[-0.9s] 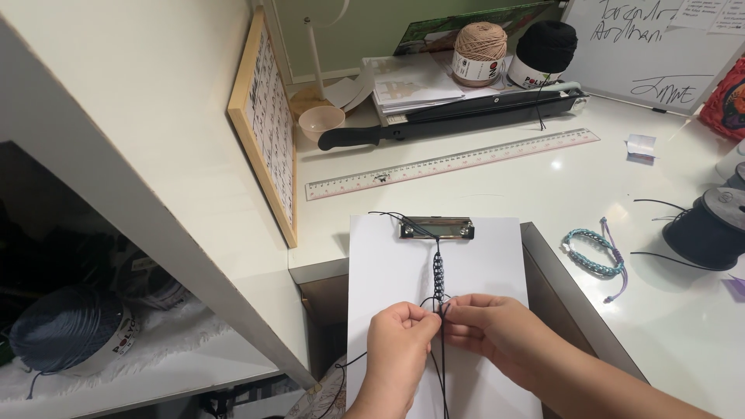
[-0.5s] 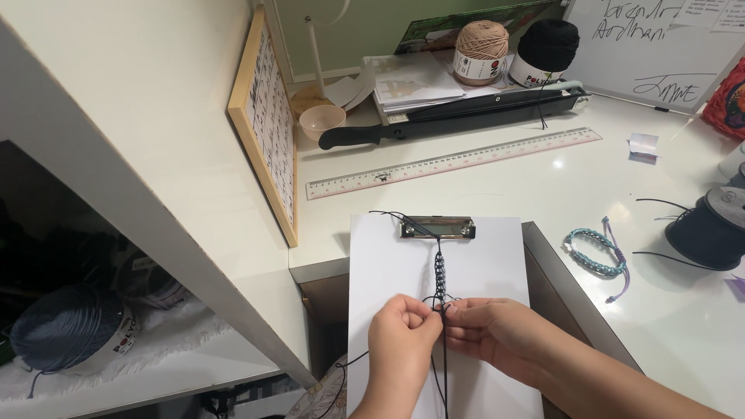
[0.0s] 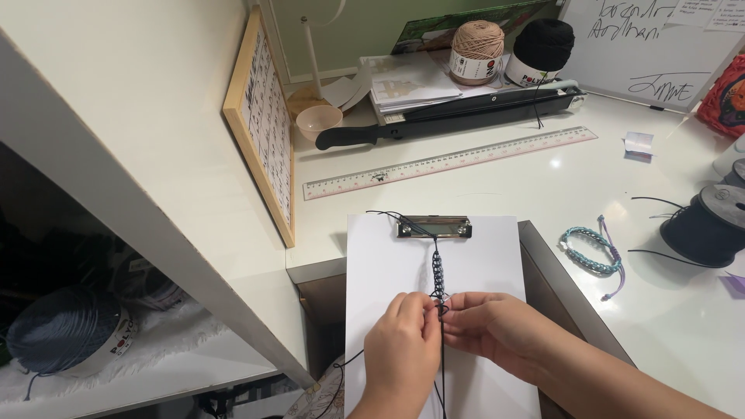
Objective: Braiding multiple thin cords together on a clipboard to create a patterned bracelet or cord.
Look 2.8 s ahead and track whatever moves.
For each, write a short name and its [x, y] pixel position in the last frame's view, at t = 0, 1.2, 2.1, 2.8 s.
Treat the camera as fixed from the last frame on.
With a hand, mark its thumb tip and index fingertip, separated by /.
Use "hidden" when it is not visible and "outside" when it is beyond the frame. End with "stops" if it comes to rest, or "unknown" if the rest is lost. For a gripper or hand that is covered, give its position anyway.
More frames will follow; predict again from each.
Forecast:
left hand: [430, 313]/[430, 311] [406, 338]/[394, 346] [400, 376]/[362, 397] [428, 307]/[419, 304]
right hand: [445, 320]/[441, 316] [433, 313]/[448, 322] stops

